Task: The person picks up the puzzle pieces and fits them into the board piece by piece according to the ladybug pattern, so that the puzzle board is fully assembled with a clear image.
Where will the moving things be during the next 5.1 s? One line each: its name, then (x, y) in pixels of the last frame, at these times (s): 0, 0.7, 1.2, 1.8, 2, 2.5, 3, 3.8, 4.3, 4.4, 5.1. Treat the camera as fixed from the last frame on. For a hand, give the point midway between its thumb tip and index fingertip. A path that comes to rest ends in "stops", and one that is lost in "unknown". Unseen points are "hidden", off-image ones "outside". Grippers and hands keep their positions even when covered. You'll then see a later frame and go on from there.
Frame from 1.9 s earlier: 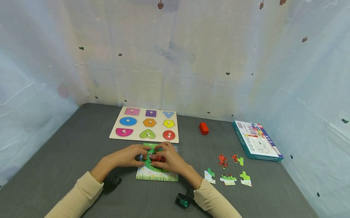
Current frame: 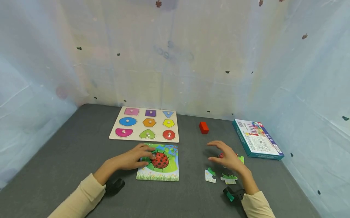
red black-spotted puzzle piece: (221, 156) (223, 159) (223, 159) (221, 158) (209, 154) (177, 155) (161, 159) stops
right hand: (206, 153) (219, 159) (220, 160) (216, 159) (206, 156) (173, 157) (157, 162) stops

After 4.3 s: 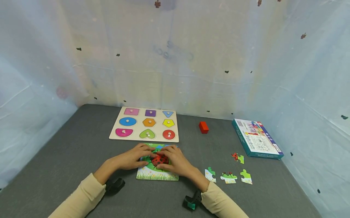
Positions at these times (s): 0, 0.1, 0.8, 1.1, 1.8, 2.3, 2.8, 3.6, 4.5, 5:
red and green puzzle piece: (238, 158) (238, 158) (238, 158) (238, 158) (238, 158) (238, 158) (238, 158) (238, 158) (237, 157) (203, 152)
right hand: (155, 162) (155, 162) (156, 161) (156, 162) (157, 161) (179, 153) (220, 149) (237, 155) (232, 157) (199, 154)

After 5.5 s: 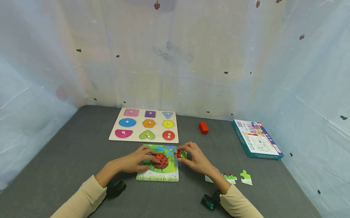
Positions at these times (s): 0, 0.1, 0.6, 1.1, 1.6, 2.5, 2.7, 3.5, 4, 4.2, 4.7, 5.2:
red and green puzzle piece: (180, 154) (177, 156) (170, 159) stops
right hand: (176, 156) (172, 157) (165, 161) (163, 163) (162, 163) (162, 163) (163, 163) (170, 164) stops

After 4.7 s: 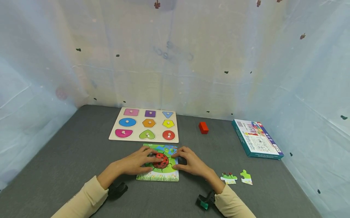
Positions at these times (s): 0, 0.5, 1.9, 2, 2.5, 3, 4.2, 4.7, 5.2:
white and dark green corner puzzle piece: hidden hidden hidden hidden hidden hidden (210, 175) (206, 172) (180, 166)
left hand: (155, 166) (155, 166) (156, 172) (155, 172) (150, 165) (144, 168) (141, 170) (141, 170) (143, 169)
right hand: (170, 164) (170, 164) (170, 162) (170, 161) (167, 159) (168, 159) (204, 174) (201, 175) (176, 169)

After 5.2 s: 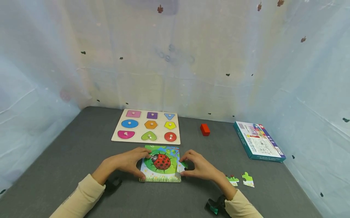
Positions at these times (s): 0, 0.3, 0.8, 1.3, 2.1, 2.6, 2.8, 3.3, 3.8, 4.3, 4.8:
white and dark green corner puzzle piece: (182, 167) (167, 168) (153, 169) (150, 169) stops
right hand: (178, 170) (162, 171) (148, 172) (144, 171) (143, 173) (144, 172) (145, 171) (146, 172) (152, 166) (197, 163) (224, 177)

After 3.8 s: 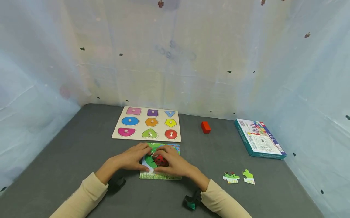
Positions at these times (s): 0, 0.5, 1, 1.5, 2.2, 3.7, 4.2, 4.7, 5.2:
white and green puzzle piece with ladybug legs: (231, 178) (231, 178) (231, 178) (230, 174) (187, 164) (163, 170) stops
right hand: (152, 164) (198, 161) (224, 175) (225, 175) (182, 166) (158, 173) stops

